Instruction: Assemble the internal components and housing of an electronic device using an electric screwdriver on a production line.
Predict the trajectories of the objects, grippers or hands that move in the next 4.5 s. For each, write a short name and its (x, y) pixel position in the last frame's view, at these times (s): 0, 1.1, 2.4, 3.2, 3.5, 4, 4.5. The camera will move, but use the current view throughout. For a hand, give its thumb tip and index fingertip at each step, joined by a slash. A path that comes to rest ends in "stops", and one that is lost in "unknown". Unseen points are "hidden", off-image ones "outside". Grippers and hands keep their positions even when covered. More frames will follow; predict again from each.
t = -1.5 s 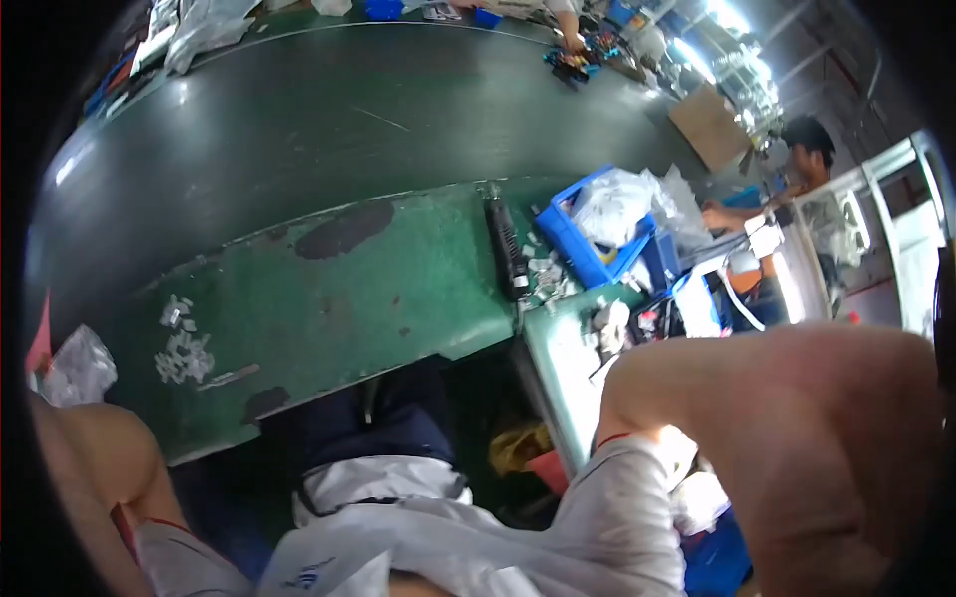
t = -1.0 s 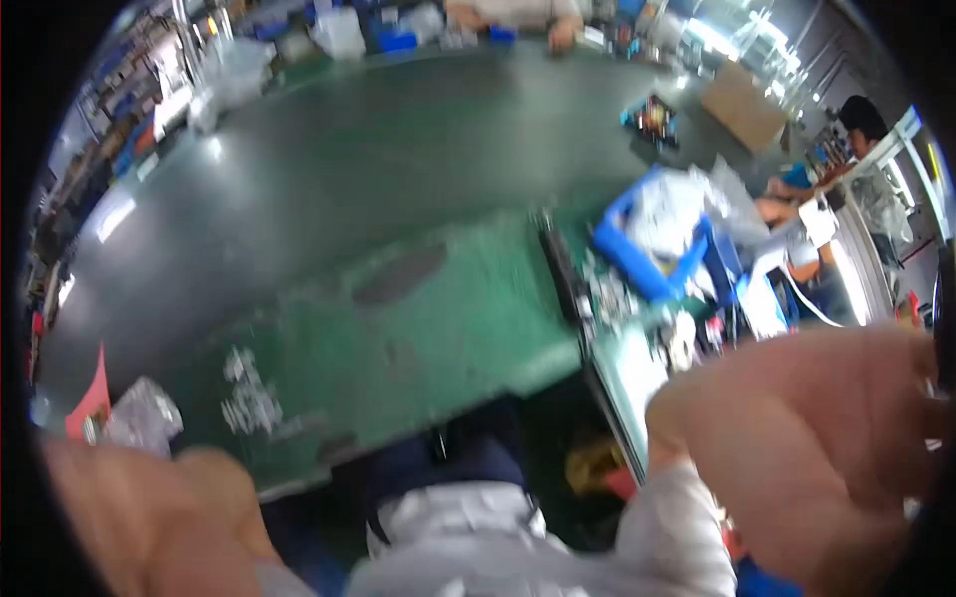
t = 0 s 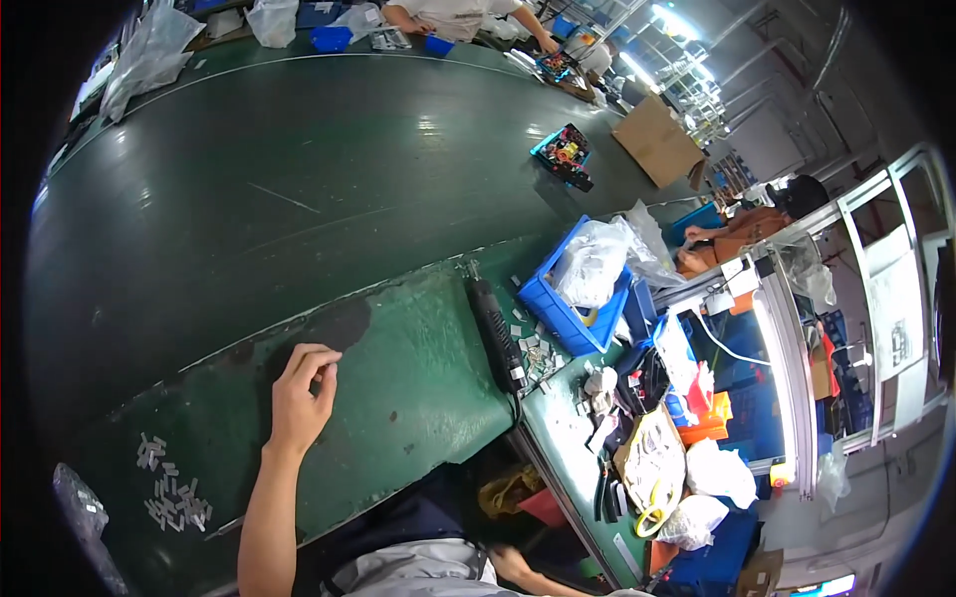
blue open inverter housing with circuit board and wired end panels: (563, 155) (563, 155) (563, 155) (535, 153) (528, 151) (526, 152) (391, 255)
left hand: (327, 368)/(331, 360) (335, 357)/(328, 328) (347, 370)/(342, 356) (342, 382)/(338, 375) (344, 381)/(340, 373) (355, 369)/(351, 365) (272, 338)/(279, 324)
right hand: (482, 549)/(480, 550) (509, 506)/(505, 498) (586, 200)/(581, 196) (535, 189)/(538, 174) (521, 191)/(531, 172) (490, 172)/(503, 174) (428, 228)/(422, 233)

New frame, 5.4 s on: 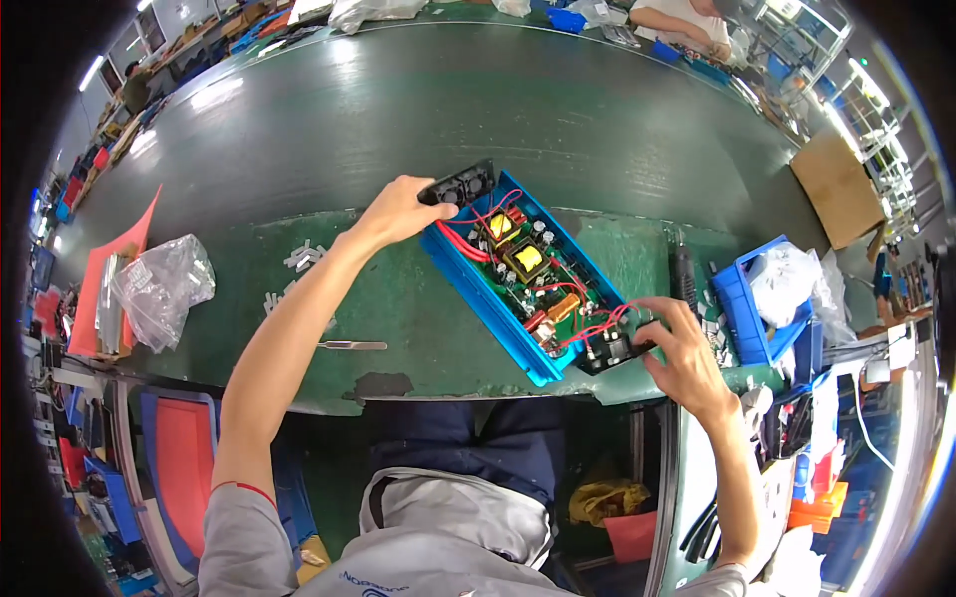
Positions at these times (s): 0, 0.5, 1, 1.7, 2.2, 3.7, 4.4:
blue open inverter housing with circuit board and wired end panels: (526, 276) (529, 304) (534, 302) (509, 297) (513, 301) (518, 306) (515, 314)
left hand: (447, 212)/(432, 208) (427, 278)/(405, 301) (416, 311)/(412, 259) (428, 300)/(418, 264) (444, 290)/(450, 241) (410, 345)/(405, 336) (411, 374)/(391, 334)
right hand: (651, 357)/(646, 343) (577, 395)/(582, 370) (593, 387)/(577, 363) (505, 315)/(494, 254) (532, 304)/(530, 289) (606, 388)/(621, 375) (599, 378)/(610, 366)

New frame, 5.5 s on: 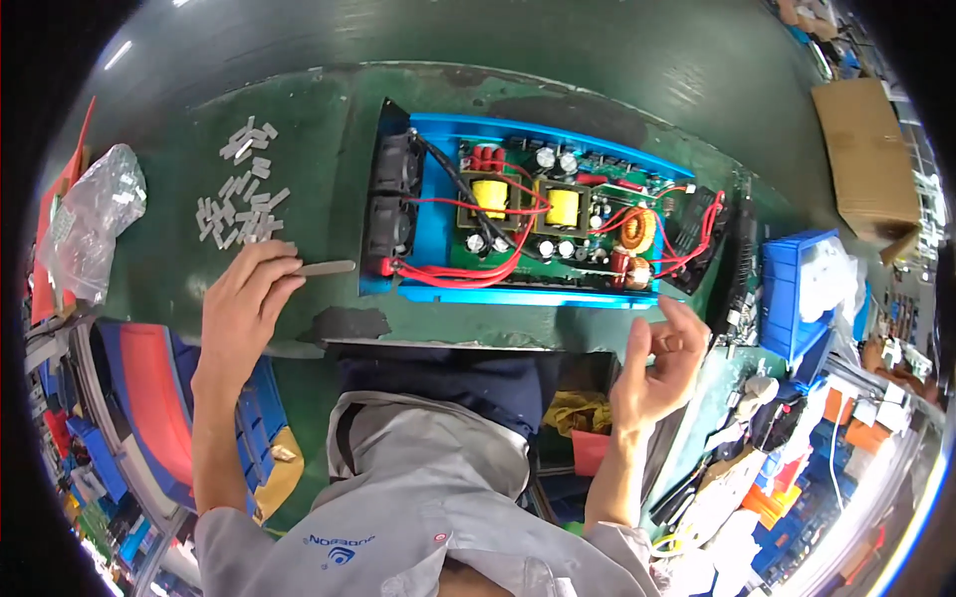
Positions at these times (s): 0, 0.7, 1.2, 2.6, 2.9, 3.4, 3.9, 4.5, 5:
black electric screwdriver: (738, 272) (738, 272) (738, 272) (738, 272) (738, 272) (738, 272) (738, 272) (742, 279) (543, 409)
metal tweezers: (318, 269) (181, 237) (218, 240) (467, 314) (498, 323) (544, 339) (509, 322) (497, 263) (493, 228)
small gray metal strip: hidden hidden (243, 217) (560, 341) (547, 345) (586, 374) (569, 358) (549, 278) hidden
left hand: (290, 284)/(289, 264) (168, 245)/(173, 230) (238, 237)/(230, 225) (455, 272)/(484, 312) (497, 323)/(496, 295) (548, 351)/(546, 314) (516, 331)/(516, 311) (507, 270)/(496, 265) (506, 250)/(511, 229)
right hand: (634, 324)/(663, 304) (644, 338)/(652, 333) (656, 323)/(673, 311) (567, 346)/(567, 327) (554, 355)/(551, 339) (582, 369)/(591, 350) (616, 355)/(627, 343) (724, 298)/(737, 302) (506, 463)/(512, 426)

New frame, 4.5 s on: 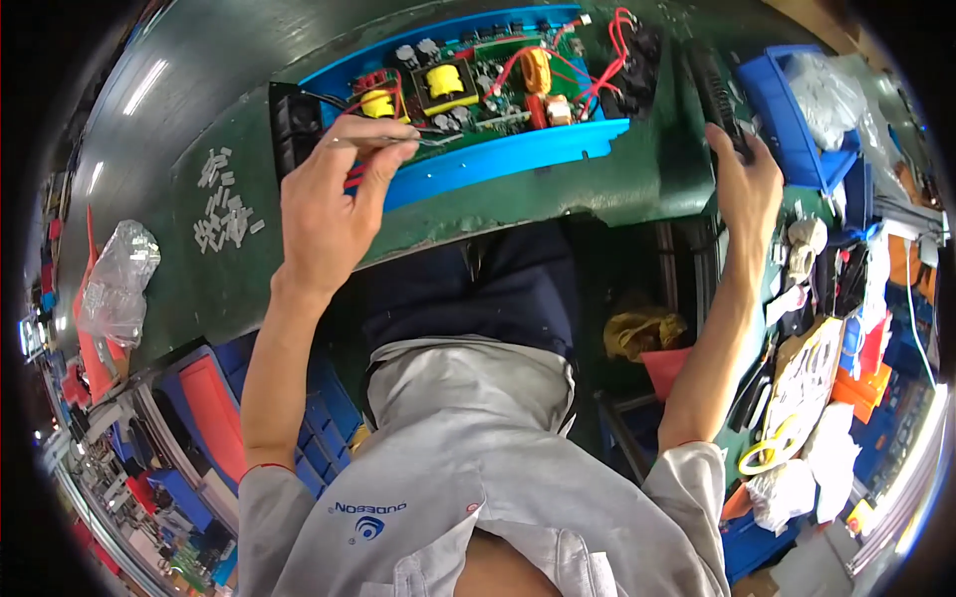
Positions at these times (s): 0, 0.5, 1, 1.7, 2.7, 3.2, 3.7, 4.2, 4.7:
black electric screwdriver: (719, 99) (540, 300) (501, 287) (494, 285) (517, 273) (527, 284) (528, 287) (553, 294) (538, 291)
metal tweezers: (381, 142) (372, 118) (351, 110) (372, 100) (407, 97) (405, 100) (432, 146) (437, 175) (353, 196)
small gray metal strip: (448, 139) hidden hidden hidden hidden hidden (495, 134) (485, 132) hidden
left hand: (401, 147)/(387, 146) (400, 134)/(399, 116) (396, 127)/(400, 106) (388, 119)/(390, 94) (434, 117)/(434, 95) (432, 113)/(429, 90) (448, 155)/(446, 139) (461, 170)/(456, 136) (434, 167)/(422, 107)
right hand: (712, 129)/(738, 138) (515, 371)/(520, 333) (491, 353)/(513, 309) (494, 347)/(511, 300) (507, 332)/(533, 287) (573, 293)/(519, 294) (567, 316)/(519, 325) (608, 309)/(521, 349) (559, 349)/(516, 335)

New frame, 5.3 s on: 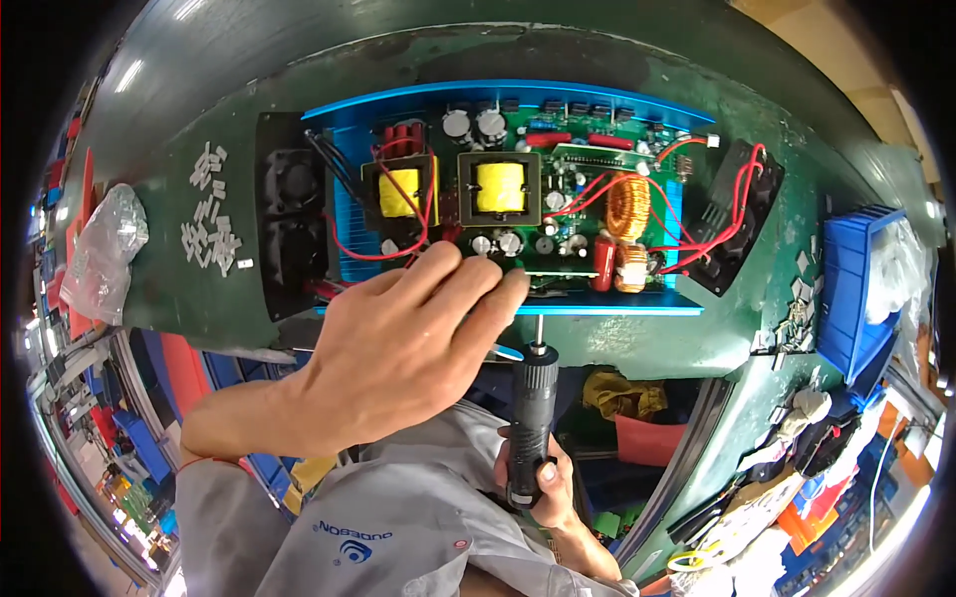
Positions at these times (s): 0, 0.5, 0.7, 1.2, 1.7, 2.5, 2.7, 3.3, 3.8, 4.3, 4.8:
black electric screwdriver: (530, 418) (534, 418) (541, 421) (592, 416) (754, 283) (754, 316) (754, 316) (768, 283) (677, 364) (477, 412) (473, 410)
metal tweezers: (503, 351) (517, 355) (518, 360) (543, 326) (456, 328) (324, 329) (352, 309) (322, 290) (324, 245) (351, 249) (375, 253)
small gray metal strip: (245, 263) (245, 263) (245, 263) (245, 263) (249, 246) (501, 349) (485, 344) (432, 320) (453, 285) hidden hidden
left hand: (473, 323)/(504, 278) (470, 326)/(500, 279) (463, 332)/(492, 289) (483, 310)/(491, 282) (238, 261)/(232, 251) (326, 310)/(363, 319) (368, 338)/(379, 293) (350, 316)/(352, 287) (360, 281)/(364, 248) (405, 271)/(406, 251) (411, 272)/(408, 250)
right hand: (538, 471)/(497, 429) (578, 460)/(507, 428) (577, 453)/(509, 426) (621, 446)/(571, 416) (754, 316)/(792, 300) (507, 361)/(498, 333) (502, 353)/(492, 325) (761, 304)/(797, 296) (664, 385)/(679, 357) (492, 434)/(488, 403) (510, 432)/(480, 396)

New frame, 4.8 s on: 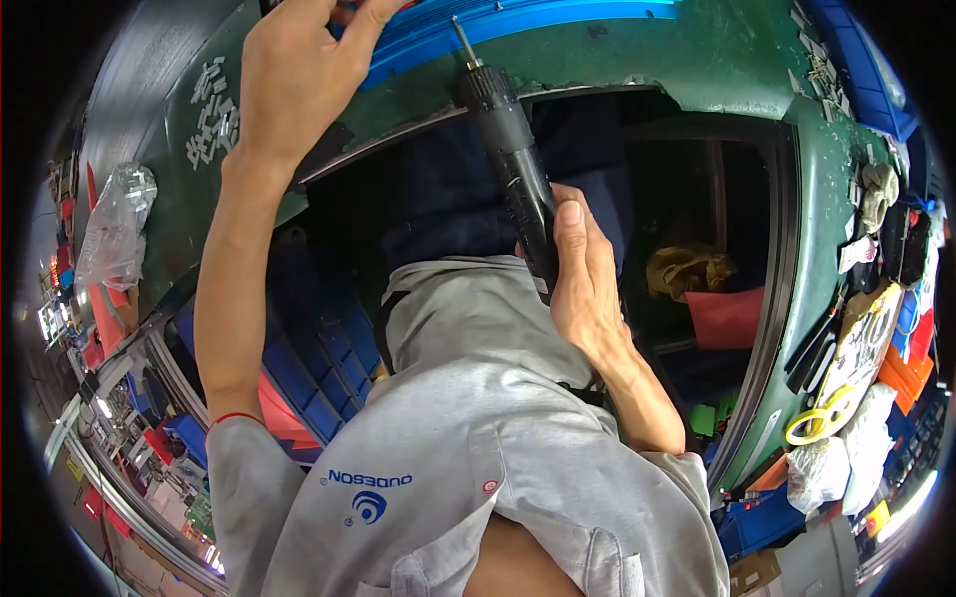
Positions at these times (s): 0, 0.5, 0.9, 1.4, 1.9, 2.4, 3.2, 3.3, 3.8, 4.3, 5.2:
black electric screwdriver: (515, 164) (519, 167) (515, 158) (512, 156) (506, 177) (533, 194) (528, 200) (527, 200) (529, 208) (529, 201) (580, 214)
metal tweezers: outside outside outside outside outside (403, 37) (389, 50) (392, 51) (457, 40) (489, 59) (345, 57)
left hand: outside (408, 5)/(396, 1) outside outside outside (405, 43)/outside (400, 51)/outside (404, 53)/outside (409, 63)/(427, 9) (418, 64)/(438, 14) (352, 26)/outside
right hand: (572, 199)/(529, 201) (578, 203)/(524, 220) (561, 219)/(539, 202) (554, 205)/(527, 194) (575, 191)/(481, 230) (604, 210)/(512, 260) (605, 229)/(512, 269) (583, 243)/(513, 270) (535, 279)/(518, 268) (601, 231)/(523, 274) (640, 247)/(572, 248)

